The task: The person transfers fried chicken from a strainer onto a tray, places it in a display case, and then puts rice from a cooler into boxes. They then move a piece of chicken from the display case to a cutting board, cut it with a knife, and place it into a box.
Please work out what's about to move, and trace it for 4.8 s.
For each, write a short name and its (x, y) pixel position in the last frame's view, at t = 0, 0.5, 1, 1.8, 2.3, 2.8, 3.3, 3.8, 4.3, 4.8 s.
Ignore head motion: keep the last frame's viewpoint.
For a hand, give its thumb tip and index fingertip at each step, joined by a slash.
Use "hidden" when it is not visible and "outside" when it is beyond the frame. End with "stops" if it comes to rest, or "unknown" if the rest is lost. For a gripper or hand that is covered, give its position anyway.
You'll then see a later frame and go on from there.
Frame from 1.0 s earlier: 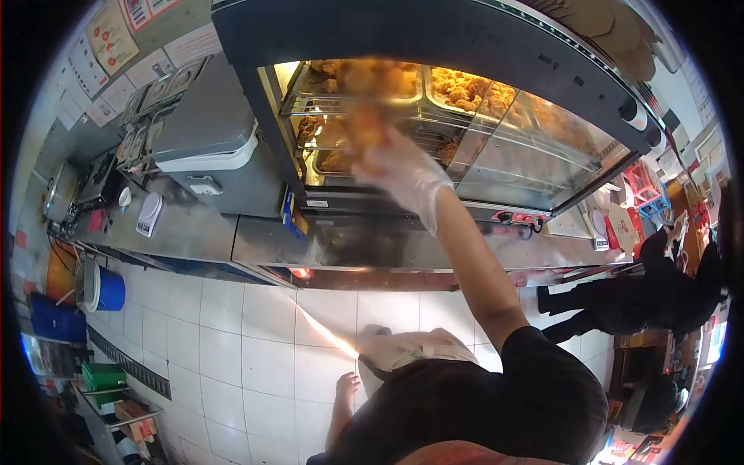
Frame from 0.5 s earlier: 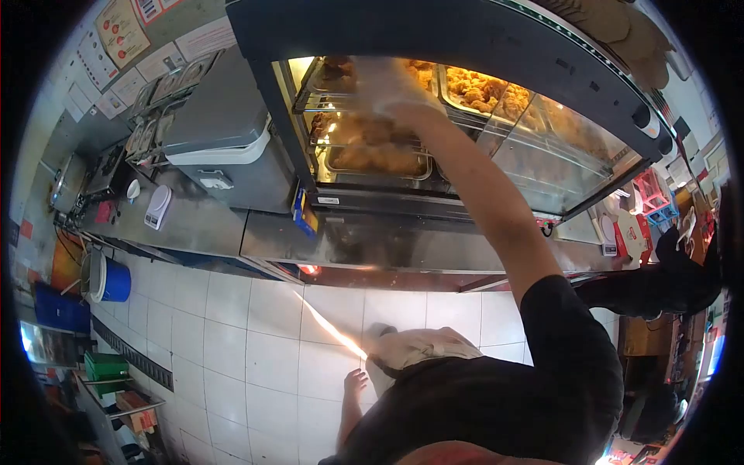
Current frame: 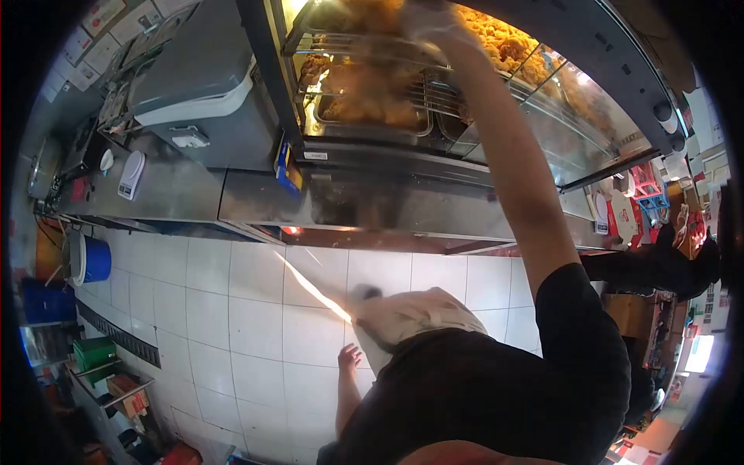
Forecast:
elongated fried chicken piece: hidden hidden hidden (582, 230) (585, 197) (584, 196) (595, 197) (606, 198) stops
long kitchen knife: hidden hidden hidden (619, 196) (613, 189) (615, 205) (607, 207) (607, 207) (612, 205) (617, 202)
left hand: (355, 352)/(354, 343) (354, 354)/(353, 346) (352, 354)/(352, 348) (548, 170)/(529, 144) (549, 199)/(541, 190) (580, 193)/(578, 189) (608, 194)/(607, 193) (596, 196)/(592, 195) (593, 189)/(589, 190) (603, 190)/(599, 190)
right hand: (388, 16)/(388, 3) (441, 6)/outside (395, 23)/(387, 7) (588, 236)/(582, 230) (598, 201)/(597, 196) (600, 226)/(598, 225) (590, 225)/(589, 224) (587, 220)/(585, 218) (589, 215)/(587, 214) (599, 218)/(597, 218)

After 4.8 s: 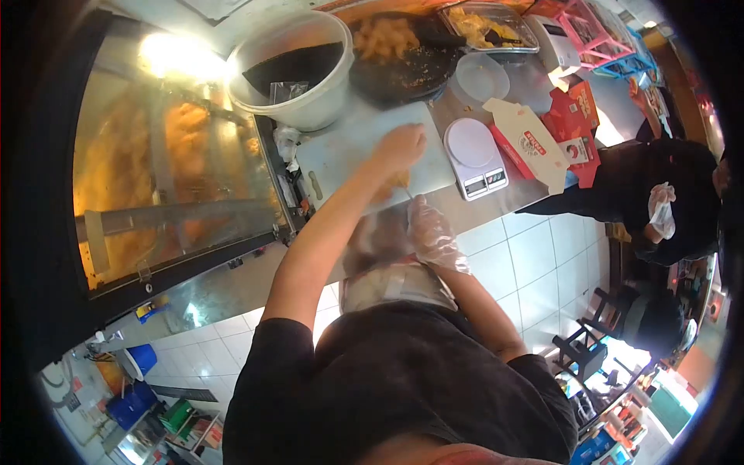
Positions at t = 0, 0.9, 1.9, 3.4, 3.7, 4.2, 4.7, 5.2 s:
long kitchen knife: (408, 193) (427, 182) (435, 216) (422, 194) (413, 187) (406, 185) (410, 178) (393, 199)
left hand: (425, 135)/(419, 138) (403, 183)/(386, 159) (435, 139)/(434, 139) (422, 143)/(416, 143) (424, 143)/(418, 145) (419, 141)/(414, 143) (425, 131)/(419, 133) (411, 154)/(404, 159)
right hand: (414, 212)/(418, 208) (443, 223)/(448, 222) (457, 252)/(459, 249) (422, 216)/(424, 211) (425, 210)/(426, 207) (418, 200)/(421, 199) (422, 186)/(425, 185) (407, 214)/(415, 212)

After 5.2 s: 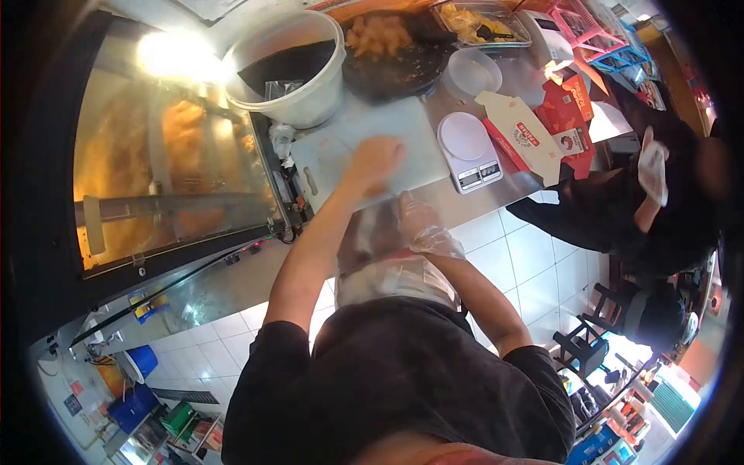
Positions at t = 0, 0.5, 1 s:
long kitchen knife: (385, 189) (368, 180) (370, 184)
left hand: (403, 147)/(398, 152) (394, 151)/(386, 152) (381, 147)/(376, 152)
right hand: (401, 207)/(409, 205) (391, 201)/(391, 195) (384, 203)/(384, 196)

